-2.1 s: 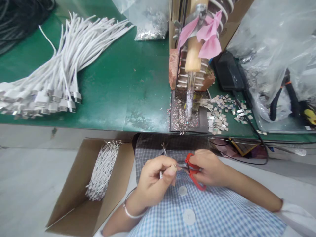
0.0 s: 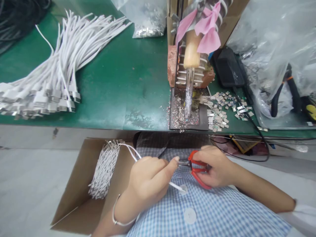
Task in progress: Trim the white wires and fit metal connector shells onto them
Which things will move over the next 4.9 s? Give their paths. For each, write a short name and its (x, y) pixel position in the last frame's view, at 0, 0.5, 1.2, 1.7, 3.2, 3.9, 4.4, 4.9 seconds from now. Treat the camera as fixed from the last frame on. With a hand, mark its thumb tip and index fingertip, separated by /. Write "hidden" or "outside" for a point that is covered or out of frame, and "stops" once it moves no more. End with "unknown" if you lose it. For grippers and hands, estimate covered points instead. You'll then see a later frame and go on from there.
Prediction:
red-handled scissors: (193, 165) (195, 174) (188, 169) (185, 164) (203, 162) (206, 164) (207, 158) (200, 165)
pair of short white cables: (151, 167) (163, 170) (162, 160) (165, 158) (171, 167) (171, 165) (170, 165) (166, 161)
left hand: (167, 168)/(179, 160) (177, 169)/(181, 167) (175, 160)/(178, 160) (171, 159)/(175, 157) (195, 178)/(189, 180) (183, 162)/(186, 171) (184, 164)/(187, 171) (179, 160)/(183, 161)
right hand: (194, 168)/(197, 168) (191, 182)/(199, 180) (176, 180)/(185, 171) (177, 174)/(180, 171) (189, 162)/(197, 169) (194, 165)/(188, 162) (191, 166)/(192, 164) (195, 188)/(197, 167)

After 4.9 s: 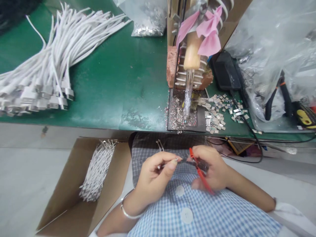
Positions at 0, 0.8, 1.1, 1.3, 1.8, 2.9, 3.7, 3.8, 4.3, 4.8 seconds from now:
red-handled scissors: (197, 167) (192, 169) (190, 167) (190, 166) (188, 165) (185, 172) (190, 169) stops
left hand: (176, 161)/(181, 162) (176, 165)/(179, 170) (176, 165)/(180, 169) (175, 164)/(178, 168) (174, 164)/(180, 170) (169, 167)/(177, 168) (176, 169)/(180, 171) (177, 169)/(180, 174) stops
right hand: (192, 191)/(195, 168) (181, 177)/(196, 173) (181, 168)/(196, 172) (182, 166)/(195, 171) (181, 164)/(193, 170) (174, 180)/(183, 178) (184, 170)/(196, 172) (185, 172)/(197, 173) (182, 170)/(196, 175) (184, 169)/(196, 172)

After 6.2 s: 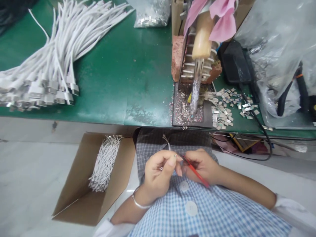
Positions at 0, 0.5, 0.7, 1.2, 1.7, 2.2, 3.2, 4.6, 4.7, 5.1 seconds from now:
red-handled scissors: (192, 168) (190, 163) (191, 162) (192, 163) (191, 162) (193, 162) (194, 170) (295, 93) stops
pair of short white cables: (168, 157) (168, 158) (168, 158) (169, 158) (168, 158) (168, 159) (168, 160) (172, 151) (175, 150) (176, 151)
left hand: (173, 160)/(180, 162) (173, 161)/(182, 165) (176, 163)/(184, 167) (179, 164)/(185, 165) (175, 162)/(182, 163) (178, 164)/(184, 169) (180, 163)/(188, 163) (178, 149)/(182, 156) (181, 148)/(183, 155) (181, 151)/(182, 155)
right hand: (180, 171)/(194, 171) (184, 161)/(197, 167) (185, 161)/(197, 167) (185, 163)/(198, 169) (184, 163)/(199, 167) (187, 160)/(199, 166) (179, 171)/(193, 172) unknown

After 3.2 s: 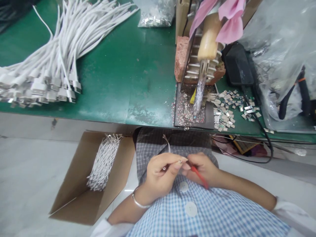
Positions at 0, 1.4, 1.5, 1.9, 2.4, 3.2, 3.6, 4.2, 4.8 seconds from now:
red-handled scissors: (195, 170) (297, 97) stops
pair of short white cables: (169, 160) (174, 151) (176, 150) (178, 151) (177, 151) (177, 152) (175, 148) (180, 153) (172, 142)
left hand: (181, 164)/(189, 164) (180, 150)/(183, 157) (182, 148)/(185, 156) (183, 151)/(184, 155) (185, 151)/(185, 156) (184, 149)/(185, 155) (181, 144)/(185, 152) (188, 153)/(192, 157) (180, 135)/(181, 145)

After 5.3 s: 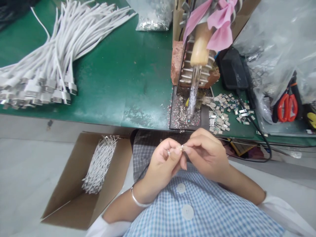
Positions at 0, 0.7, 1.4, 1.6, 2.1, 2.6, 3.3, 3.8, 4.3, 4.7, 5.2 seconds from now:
pair of short white cables: (172, 151) (170, 146) (174, 137) (174, 137) (172, 137) (167, 146) (171, 161) (172, 162) (176, 158) (179, 159) (172, 160)
thin solder wire: (191, 147) (191, 142) (191, 131) (192, 131) (190, 131) (195, 143) (200, 158) (198, 158) (197, 158) stops
left hand: (180, 147)/(181, 154) (181, 140)/(180, 147) (185, 130)/(185, 136) (186, 129)/(185, 136) (183, 130)/(183, 136) (176, 140)/(177, 145) (185, 161)/(187, 164) (188, 163)/(187, 168) (188, 185)/(186, 141) (186, 188)/(186, 141) (185, 160)/(185, 167)
right hand: (186, 148)/(185, 152) (197, 148)/(198, 151) (197, 139)/(196, 142) (197, 138)/(197, 141) (195, 137)/(195, 140) (200, 148)/(201, 149) (198, 161)/(198, 161) (193, 164)/(194, 162) (186, 169)/(184, 169) (183, 164)/(184, 170) (190, 160)/(192, 163)

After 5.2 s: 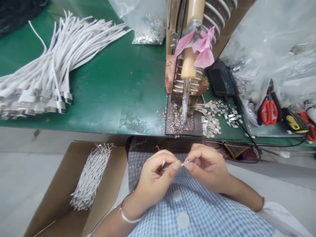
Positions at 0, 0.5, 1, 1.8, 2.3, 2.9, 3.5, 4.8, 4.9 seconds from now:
pair of short white cables: (168, 165) (171, 168) (159, 160) (121, 135) (122, 137) (123, 136) (125, 135) (139, 143) (139, 144)
thin solder wire: (190, 161) (192, 173) hidden hidden hidden hidden hidden (227, 133) (227, 133)
yellow sponge with metal clip: (192, 106) (192, 106) (192, 106) (200, 124) (195, 124) (191, 122) (194, 124) (198, 109) (198, 109)
left hand: (180, 164)/(181, 171) (182, 170)/(181, 174) (171, 159)/(171, 161) (130, 110)/(123, 114) (128, 111)/(121, 115) (128, 111)/(120, 113) (129, 112)/(120, 113) (139, 106)/(123, 112) (139, 105)/(123, 112)
right hand: (185, 164)/(187, 167) (188, 167)/(191, 174) (203, 150)/(205, 157) (218, 134)/(220, 127) (210, 133)/(210, 128) (211, 122)/(204, 124) (208, 136)/(208, 129) (234, 136)/(232, 138) (233, 137)/(231, 139)

